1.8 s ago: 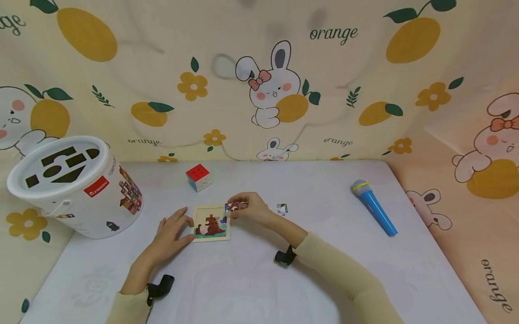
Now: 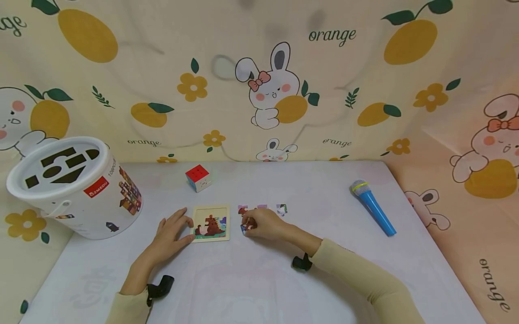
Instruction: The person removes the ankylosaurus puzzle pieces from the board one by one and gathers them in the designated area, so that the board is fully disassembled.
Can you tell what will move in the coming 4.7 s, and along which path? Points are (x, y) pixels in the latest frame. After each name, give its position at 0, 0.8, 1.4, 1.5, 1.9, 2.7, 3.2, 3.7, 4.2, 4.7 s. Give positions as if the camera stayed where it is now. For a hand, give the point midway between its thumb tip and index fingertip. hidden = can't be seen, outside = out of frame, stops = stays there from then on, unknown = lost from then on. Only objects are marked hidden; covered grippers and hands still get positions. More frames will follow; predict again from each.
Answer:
right hand: (249, 230) (244, 228) (208, 219) (207, 218) (207, 220) (208, 222) (210, 227) (209, 221) (209, 219) (208, 214)

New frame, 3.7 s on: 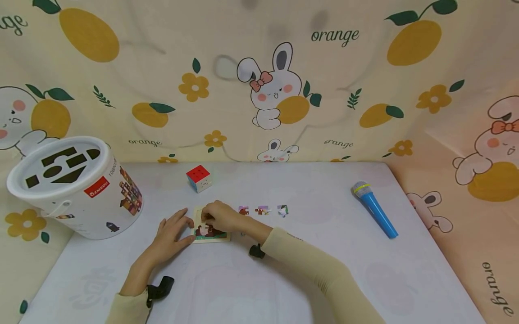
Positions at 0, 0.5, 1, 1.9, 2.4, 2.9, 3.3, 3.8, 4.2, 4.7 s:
brown puzzle piece: (209, 222) (210, 222) (212, 224) (241, 223) (259, 228) (266, 233) stops
right hand: (210, 222) (210, 220) (208, 215) (241, 212) (260, 218) (267, 224) (265, 223) (265, 222) (266, 221) (246, 217)

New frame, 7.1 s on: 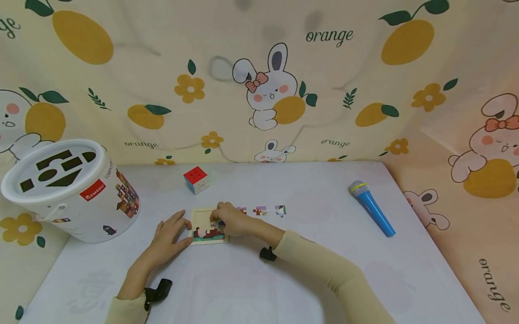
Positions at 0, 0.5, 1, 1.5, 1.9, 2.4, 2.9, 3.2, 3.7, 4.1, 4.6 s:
purple-blue and brown puzzle piece: (220, 224) (219, 223) (220, 222) (220, 220) (229, 217) (253, 214) (275, 219) (280, 223) (282, 227) stops
right hand: (221, 227) (221, 226) (223, 224) (223, 223) (231, 217) (254, 212) (279, 216) (283, 219) (286, 222) stops

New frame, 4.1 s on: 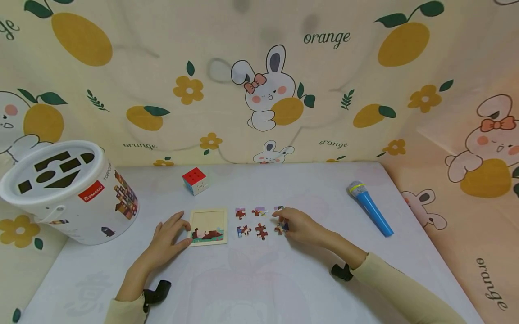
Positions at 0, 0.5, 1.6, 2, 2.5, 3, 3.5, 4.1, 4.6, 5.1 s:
right hand: (285, 224) (285, 224) (263, 225) (231, 224) (203, 228) (198, 232) stops

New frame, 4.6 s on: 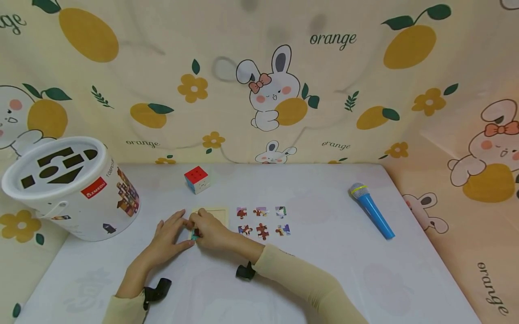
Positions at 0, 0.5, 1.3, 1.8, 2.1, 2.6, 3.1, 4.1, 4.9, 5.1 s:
green and brown corner puzzle piece: (195, 234) (196, 234) (196, 235) (209, 248) (209, 251) (208, 252) (208, 251) (229, 256) (245, 254) (245, 253)
right hand: (199, 233) (199, 234) (200, 236) (212, 237) (215, 244) (210, 246) (210, 250) (228, 245) (246, 240) (246, 239)

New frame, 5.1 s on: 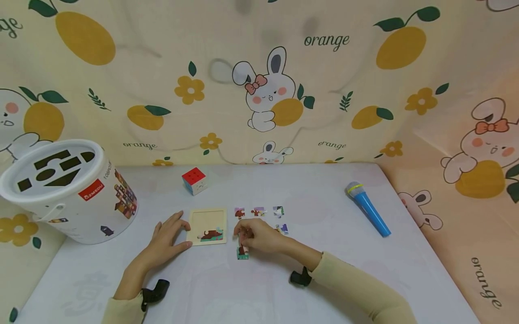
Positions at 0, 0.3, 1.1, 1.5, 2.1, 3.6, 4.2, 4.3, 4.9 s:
right hand: (244, 239) (244, 239) (244, 239) (244, 238) (238, 237) (196, 233) (202, 237) stops

